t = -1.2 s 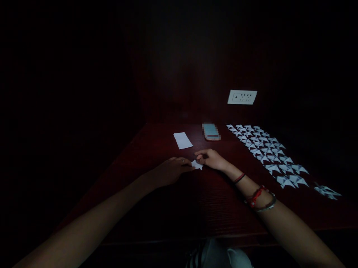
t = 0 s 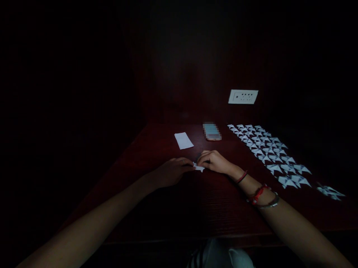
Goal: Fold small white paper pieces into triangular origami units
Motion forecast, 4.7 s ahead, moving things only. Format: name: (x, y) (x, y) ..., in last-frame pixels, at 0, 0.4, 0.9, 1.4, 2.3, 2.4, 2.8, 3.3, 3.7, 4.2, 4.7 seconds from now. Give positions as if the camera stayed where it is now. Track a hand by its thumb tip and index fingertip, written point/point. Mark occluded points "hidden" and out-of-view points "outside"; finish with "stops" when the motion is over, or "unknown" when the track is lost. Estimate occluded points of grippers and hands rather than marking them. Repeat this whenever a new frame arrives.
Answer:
left hand: (183, 172)/(199, 169) (183, 173)/(198, 169) (185, 171)/(199, 168) (184, 172)/(199, 168) (188, 171)/(198, 168) (188, 171)/(198, 168) (190, 170)/(198, 169) (187, 169)/(198, 163) (187, 170)/(197, 167) (196, 174)/(201, 170) (180, 158)/(186, 154)
right hand: (200, 165)/(198, 168) (203, 166)/(197, 169) (203, 166)/(198, 167) (205, 169)/(203, 170) (204, 166)/(195, 165) (204, 166)/(195, 165) (206, 168)/(201, 169) (210, 160)/(204, 158) (203, 165)/(196, 157) (205, 160)/(202, 152) (202, 169)/(195, 150)

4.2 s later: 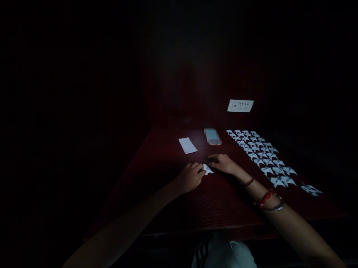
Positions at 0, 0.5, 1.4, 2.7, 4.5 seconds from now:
small folded white origami unit: (207, 170) (205, 167) (212, 169) (279, 152) hidden
left hand: (203, 176)/(207, 173) (189, 162)/(193, 159) (191, 163)/(197, 160) (253, 150)/(253, 140) (197, 153)/(199, 145)
right hand: (210, 164)/(207, 157) (208, 172)/(201, 156) (217, 173)/(212, 164) (284, 155)/(279, 151) (226, 153)/(223, 150)

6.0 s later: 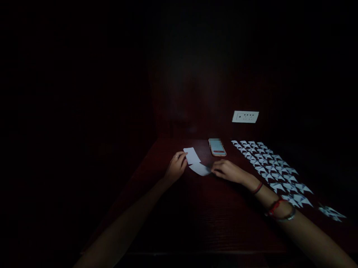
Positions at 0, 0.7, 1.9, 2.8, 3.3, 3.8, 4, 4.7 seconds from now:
rectangular white lined paper sheet: (200, 169) (212, 171) (225, 183) (226, 187) stops
left hand: (186, 160)/(188, 153) (199, 170)/(200, 160) (207, 183)/(213, 178) stops
right hand: (213, 169)/(211, 170) (228, 173)/(229, 171) (225, 182)/(219, 168) (225, 179)/(216, 179) stops

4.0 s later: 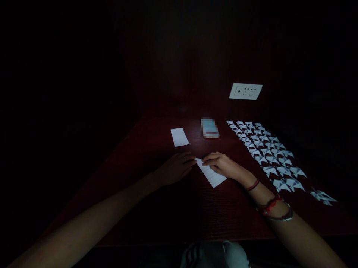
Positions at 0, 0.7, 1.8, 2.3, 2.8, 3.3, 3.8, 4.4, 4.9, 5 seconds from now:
rectangular white lined paper sheet: (212, 173) (212, 174) (211, 174) (211, 173) (213, 175) (209, 177) (211, 184) (202, 174) (209, 180) (211, 178)
left hand: (192, 168)/(198, 162) (191, 168)/(198, 163) (190, 168)/(198, 163) (190, 169)/(197, 164) (193, 168)/(199, 164) (193, 164)/(194, 164) (193, 165)/(195, 166) (184, 158)/(186, 160) (183, 158)/(185, 159) (178, 153)/(179, 155)
right hand: (211, 166)/(201, 166) (211, 166)/(202, 167) (205, 162)/(199, 162) (218, 164)/(213, 166) (206, 164)/(203, 154) (203, 164)/(201, 161) (201, 167)/(200, 168) (211, 161)/(209, 157) (206, 165)/(204, 166) (208, 163)/(206, 164)

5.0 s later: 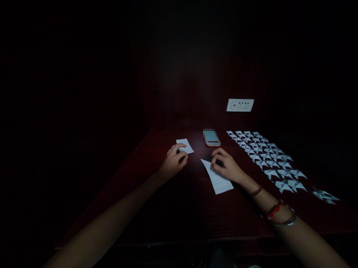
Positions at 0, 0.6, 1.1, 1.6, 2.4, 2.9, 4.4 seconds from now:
rectangular white lined paper sheet: (218, 178) (209, 171) (210, 168) (204, 173) (202, 174) (203, 174) (206, 173)
left hand: (187, 158)/(188, 159) (193, 163)/(193, 166) (197, 171)/(193, 173) (198, 176)/(204, 171) stops
right hand: (214, 165)/(213, 166) (211, 167)/(208, 160) (218, 164)/(215, 155) (214, 171)/(209, 171) (213, 179)/(207, 179) (215, 177)/(209, 177) (226, 176)/(224, 177)

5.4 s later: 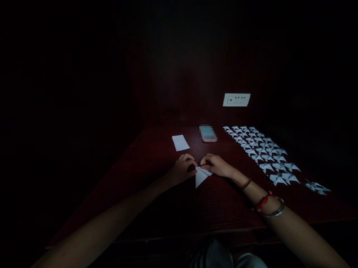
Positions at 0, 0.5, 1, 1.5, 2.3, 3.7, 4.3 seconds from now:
rectangular white lined paper sheet: (201, 175) (200, 175) (198, 172) (204, 170) (204, 182) (200, 179) (197, 179)
left hand: (196, 171)/(197, 167) (195, 165)/(196, 166) (193, 163)/(194, 165) (195, 171)/(197, 174) (202, 178)/(204, 172) (199, 173)/(201, 173) (196, 175)/(198, 175)
right hand: (203, 168)/(202, 167) (201, 166)/(201, 166) (206, 164)/(205, 166) (215, 156)/(214, 156) (211, 176)/(208, 172) (208, 172)/(204, 174) (214, 179)/(206, 181)

